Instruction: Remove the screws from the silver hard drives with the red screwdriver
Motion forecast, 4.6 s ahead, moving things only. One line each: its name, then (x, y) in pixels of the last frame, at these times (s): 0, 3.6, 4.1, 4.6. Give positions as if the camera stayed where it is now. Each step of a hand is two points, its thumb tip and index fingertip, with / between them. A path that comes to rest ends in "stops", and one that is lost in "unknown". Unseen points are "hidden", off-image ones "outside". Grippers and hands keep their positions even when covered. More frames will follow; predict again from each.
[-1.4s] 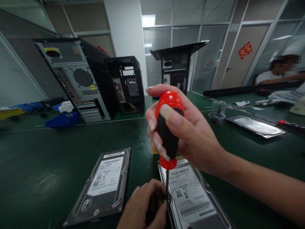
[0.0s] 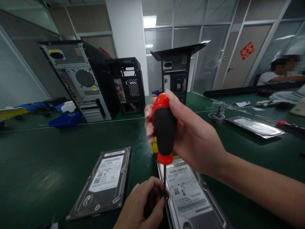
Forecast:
red and black screwdriver: (165, 134) (168, 136) (168, 134) (170, 130)
left hand: (162, 200)/(166, 200) (167, 197)/(168, 194) (160, 186)/(163, 177) (162, 187)/(165, 174)
right hand: (169, 96)/(157, 106) (153, 116)/(139, 99) (156, 112)/(144, 98) (160, 109)/(147, 96)

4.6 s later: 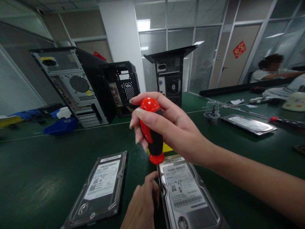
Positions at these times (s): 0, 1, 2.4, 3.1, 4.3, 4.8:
red and black screwdriver: (153, 135) (160, 131) (160, 129) (158, 132) (159, 132) (157, 133)
left hand: (158, 190)/(161, 176) (175, 201)/(170, 192) (171, 200)/(169, 191) (171, 199)/(169, 190) stops
right hand: (141, 117)/(131, 104) (148, 109)/(137, 99) (155, 104)/(139, 99) (143, 120)/(138, 106) (141, 122)/(140, 105) (146, 116)/(127, 97)

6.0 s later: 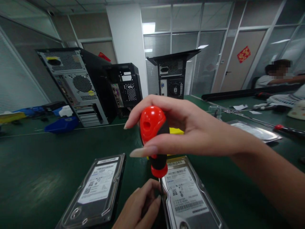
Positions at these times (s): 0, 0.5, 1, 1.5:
red and black screwdriver: (156, 146) (156, 138) (157, 136) (153, 136)
left hand: (159, 199)/(164, 195) (159, 201)/(163, 198) (158, 202)/(159, 203) (160, 201)/(160, 203)
right hand: (146, 147)/(130, 131) (153, 123)/(134, 105) (142, 120)/(141, 110) (152, 107)/(130, 101)

